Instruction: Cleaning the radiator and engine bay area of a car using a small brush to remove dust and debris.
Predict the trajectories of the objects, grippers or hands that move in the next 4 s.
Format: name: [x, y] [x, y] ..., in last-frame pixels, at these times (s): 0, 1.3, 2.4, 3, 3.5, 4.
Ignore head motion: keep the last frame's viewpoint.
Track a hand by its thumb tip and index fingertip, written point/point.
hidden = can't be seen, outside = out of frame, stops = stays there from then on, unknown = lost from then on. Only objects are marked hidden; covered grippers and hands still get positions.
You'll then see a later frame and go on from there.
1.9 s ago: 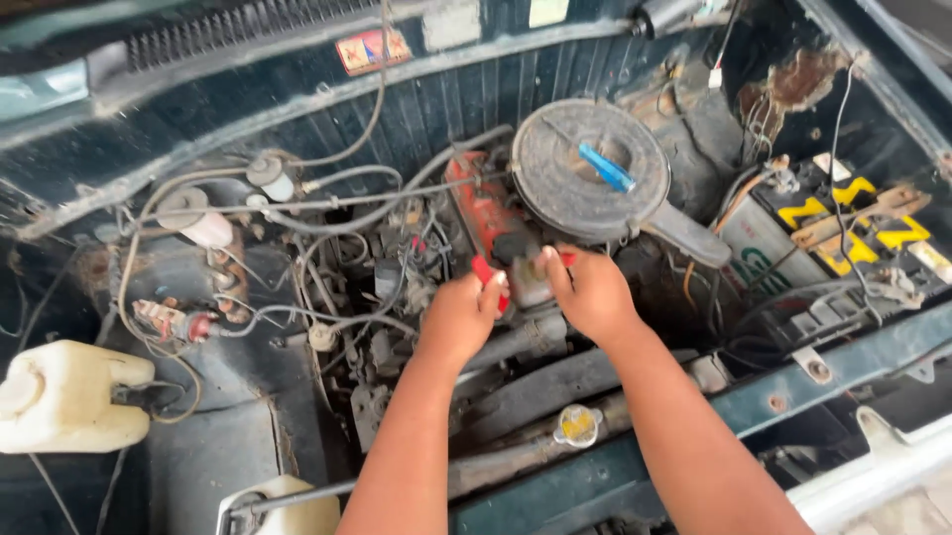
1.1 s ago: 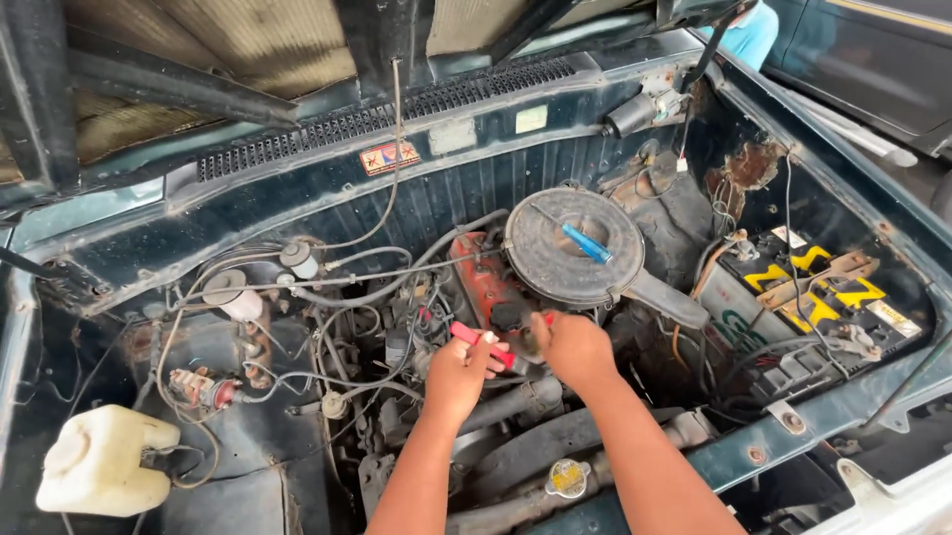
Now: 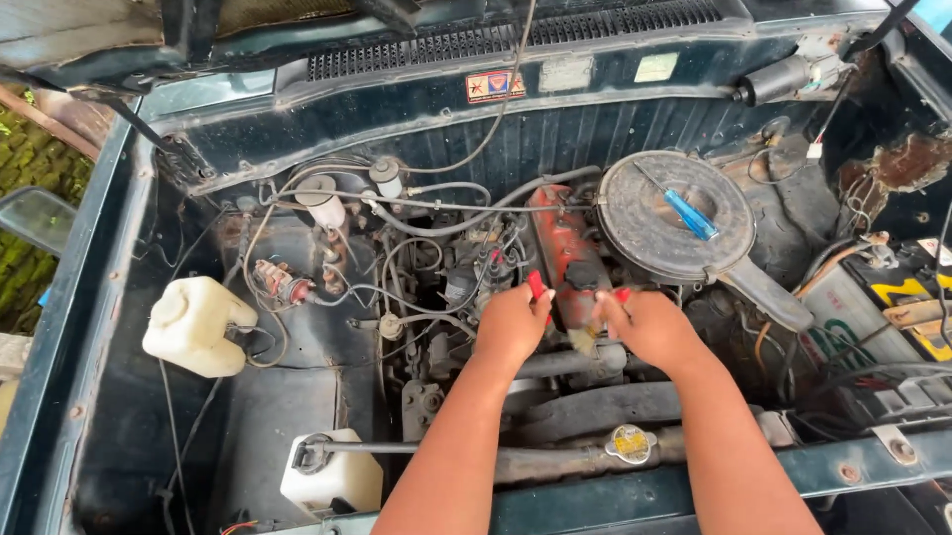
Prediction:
small red-handled paintbrush: [599, 318] [607, 310] [539, 319] [551, 315] [531, 312] [554, 300]
red utility knife: [540, 296] [524, 296] [464, 268] [470, 274] [470, 278] [491, 292]
left hand: [547, 300]/[538, 301] [533, 294]/[523, 301] [476, 267]/[472, 268] [479, 273]/[475, 274] [479, 274]/[477, 275] [501, 286]/[493, 289]
right hand: [601, 296]/[613, 340] [607, 297]/[626, 328] [544, 314]/[536, 315] [548, 310]/[550, 317] [534, 311]/[523, 313] [553, 287]/[556, 305]

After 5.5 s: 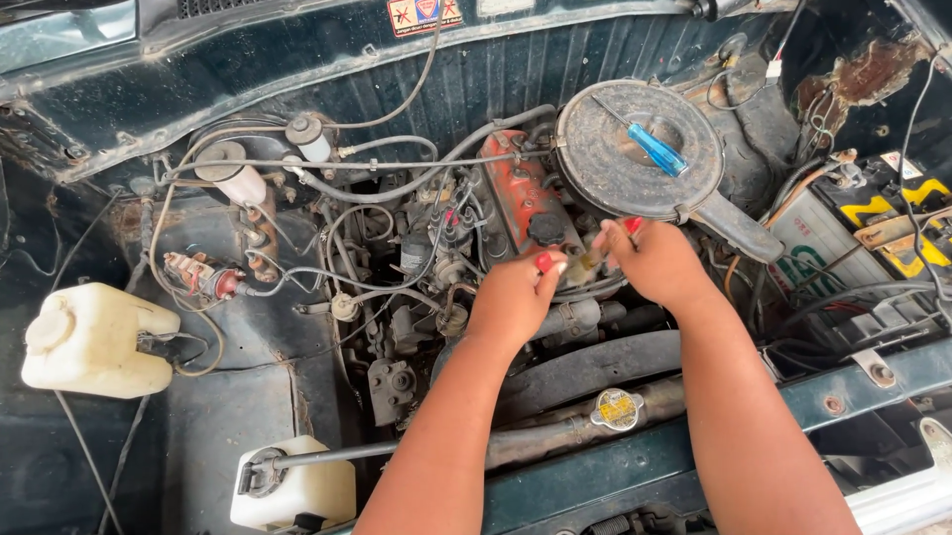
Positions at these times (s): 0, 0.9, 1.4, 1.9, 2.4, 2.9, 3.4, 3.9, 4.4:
small red-handled paintbrush: [602, 250] [578, 262] [592, 279] [591, 271] [576, 276] [571, 277] [585, 271] [598, 281] [598, 294]
red utility knife: [547, 263] [501, 240] [500, 241] [502, 241] [501, 240] [499, 239] [500, 240] [548, 266] [548, 262]
left hand: [560, 268]/[568, 261] [513, 246]/[504, 252] [513, 248]/[504, 252] [517, 248]/[510, 252] [513, 247]/[507, 251] [514, 247]/[507, 251] [515, 247]/[507, 251] [562, 271]/[562, 265] [564, 272]/[564, 264]
right hand: [598, 224]/[606, 267] [577, 236]/[591, 273] [579, 261]/[605, 294] [580, 242]/[601, 289] [565, 253]/[581, 295] [562, 253]/[584, 290] [574, 237]/[605, 281] [584, 253]/[611, 294] [590, 274]/[601, 313]

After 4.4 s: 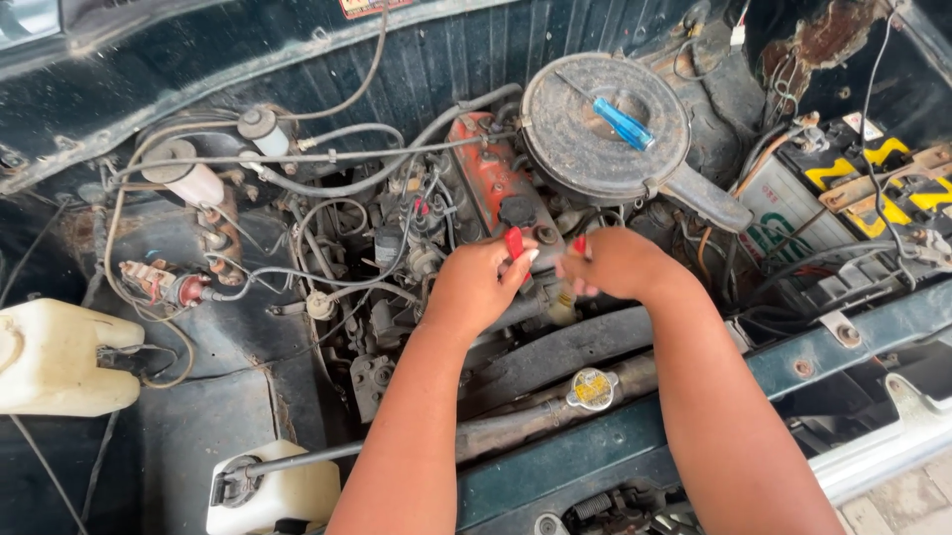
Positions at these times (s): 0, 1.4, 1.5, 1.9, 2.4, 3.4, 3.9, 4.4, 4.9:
small red-handled paintbrush: [571, 275] [582, 228] [594, 230] [591, 222] [575, 232] [543, 182] [582, 197] [606, 163] [681, 148]
red utility knife: [516, 247] [521, 256] [508, 241] [481, 230] [482, 229] [489, 237] [504, 234] [512, 245] [512, 247]
left hand: [532, 255]/[533, 247] [537, 259]/[543, 244] [527, 247]/[529, 236] [501, 234]/[500, 229] [500, 234]/[498, 228] [503, 235]/[507, 226] [519, 234]/[527, 221] [530, 244]/[538, 228] [527, 246]/[537, 232]
right hand: [561, 255]/[575, 295] [568, 208]/[583, 246] [586, 217]/[613, 247] [587, 215]/[610, 235] [571, 216]/[581, 228] [549, 174]/[545, 174] [577, 172]/[581, 195] [625, 134]/[604, 161] [705, 128]/[674, 160]

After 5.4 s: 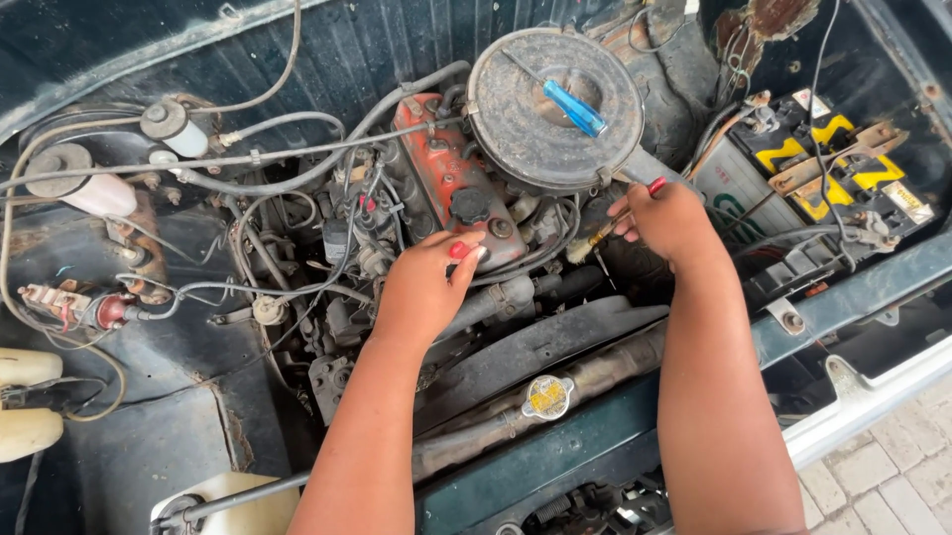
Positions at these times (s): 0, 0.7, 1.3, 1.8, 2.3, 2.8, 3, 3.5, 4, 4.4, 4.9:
small red-handled paintbrush: [614, 223] [595, 203] [587, 224] [684, 146] [676, 176] [669, 187] [674, 173] [696, 192] [702, 200] [697, 204] [658, 204]
right hand: [620, 192]/[622, 227] [615, 176]/[593, 207] [582, 204]/[583, 243] [695, 134]/[681, 148] [699, 157]/[671, 177] [687, 164]/[662, 188] [697, 154]/[667, 176] [708, 178]/[700, 193] [733, 194]/[701, 203] [700, 206]/[693, 210] [667, 218]/[659, 199]

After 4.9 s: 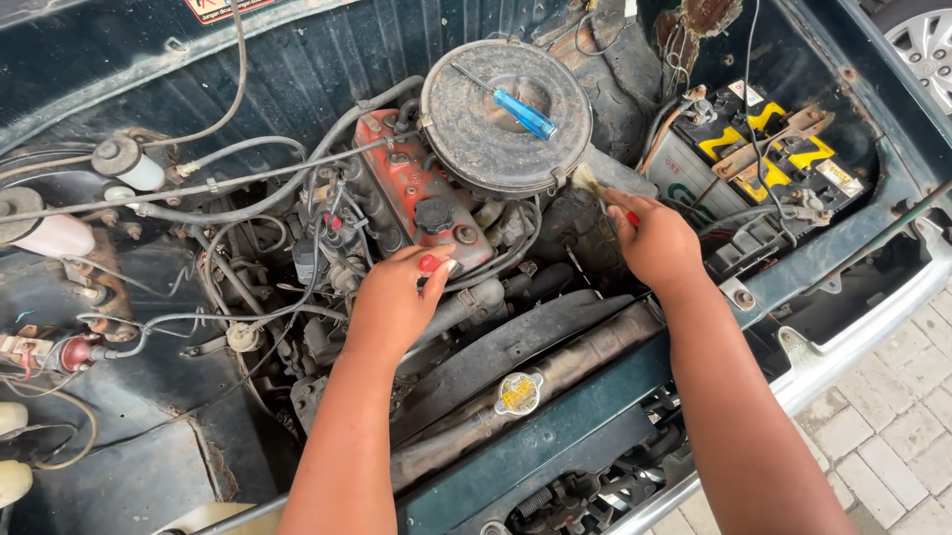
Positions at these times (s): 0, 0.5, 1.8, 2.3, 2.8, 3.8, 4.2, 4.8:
small red-handled paintbrush: [607, 198] [637, 213] [628, 211] [624, 200] [611, 212] [616, 243] [603, 251] [610, 251]
red utility knife: [430, 265] [426, 265] [429, 270] [445, 322] [449, 366] [447, 347] [440, 352] [466, 346]
left hand: [445, 264]/[455, 250] [444, 265]/[451, 253] [443, 272]/[453, 255] [451, 318]/[460, 297] [448, 361]/[457, 342] [448, 344]/[451, 322] [449, 340]/[437, 316] [474, 338]/[461, 314]
right hand: [616, 210]/[608, 193] [638, 230]/[640, 212] [640, 207]/[619, 226] [637, 202]/[617, 227] [623, 209]/[605, 208] [619, 271]/[605, 242] [608, 276]/[590, 254] [615, 276]/[602, 246]

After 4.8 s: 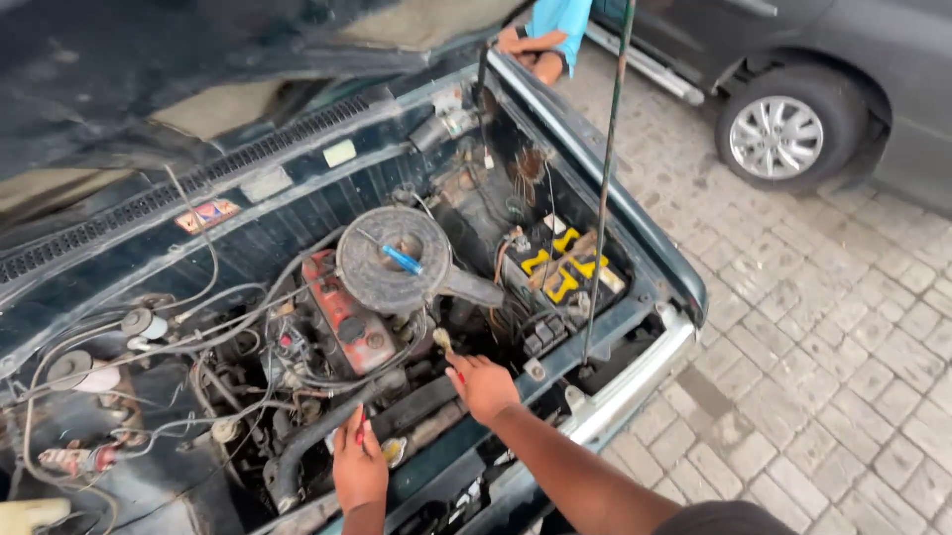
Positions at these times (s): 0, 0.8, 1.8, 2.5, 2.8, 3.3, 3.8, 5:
small red-handled paintbrush: [449, 357] [483, 365] [490, 282] [483, 363] [486, 347] [487, 342] [492, 362] [506, 353]
red utility knife: [361, 429] [415, 413] [432, 420] [433, 411] [433, 413] [434, 412] [411, 409] [419, 414]
left hand: [364, 424]/[361, 408] [415, 415]/[413, 391] [436, 415]/[435, 392] [435, 411]/[434, 389] [436, 411]/[436, 390] [438, 411]/[438, 390] [405, 404]/[417, 388] [420, 408]/[430, 394]
right hand: [449, 374]/[448, 353] [485, 350]/[489, 381] [482, 276]/[486, 283] [478, 339]/[486, 363] [479, 334]/[487, 344] [482, 336]/[493, 344] [487, 341]/[496, 363] [502, 343]/[505, 353]

